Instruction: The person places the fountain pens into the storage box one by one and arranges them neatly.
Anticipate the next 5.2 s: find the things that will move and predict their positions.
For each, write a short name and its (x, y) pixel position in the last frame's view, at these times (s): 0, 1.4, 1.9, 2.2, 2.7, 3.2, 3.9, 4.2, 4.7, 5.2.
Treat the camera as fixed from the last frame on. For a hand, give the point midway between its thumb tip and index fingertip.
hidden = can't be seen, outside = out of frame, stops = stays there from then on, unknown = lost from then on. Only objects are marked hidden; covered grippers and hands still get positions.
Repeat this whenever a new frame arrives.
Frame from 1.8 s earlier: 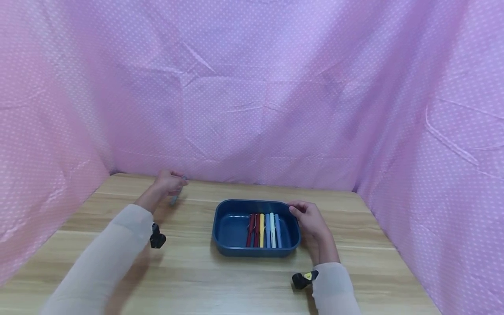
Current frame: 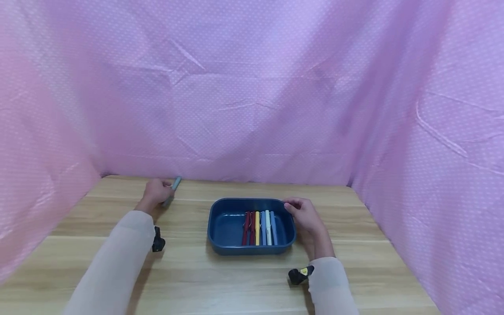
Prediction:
pale gray-green fountain pen: (172, 192) (175, 191) (175, 187) (179, 186) (183, 186) (190, 187) (206, 189) (211, 190) (219, 198) (226, 207)
left hand: (165, 190) (171, 190) (173, 187) (176, 187) (180, 185) (186, 185) (204, 189) (209, 190) (216, 199) (224, 207)

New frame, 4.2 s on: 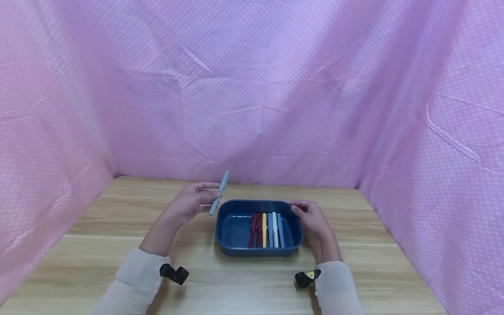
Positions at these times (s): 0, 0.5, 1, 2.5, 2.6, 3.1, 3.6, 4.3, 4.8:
pale gray-green fountain pen: (220, 192) (227, 201) (234, 209) (246, 221) (245, 221) (246, 221) (247, 223) (248, 228) (248, 229)
left hand: (217, 192) (224, 201) (232, 209) (244, 220) (244, 220) (243, 221) (245, 226) (247, 232) (248, 232)

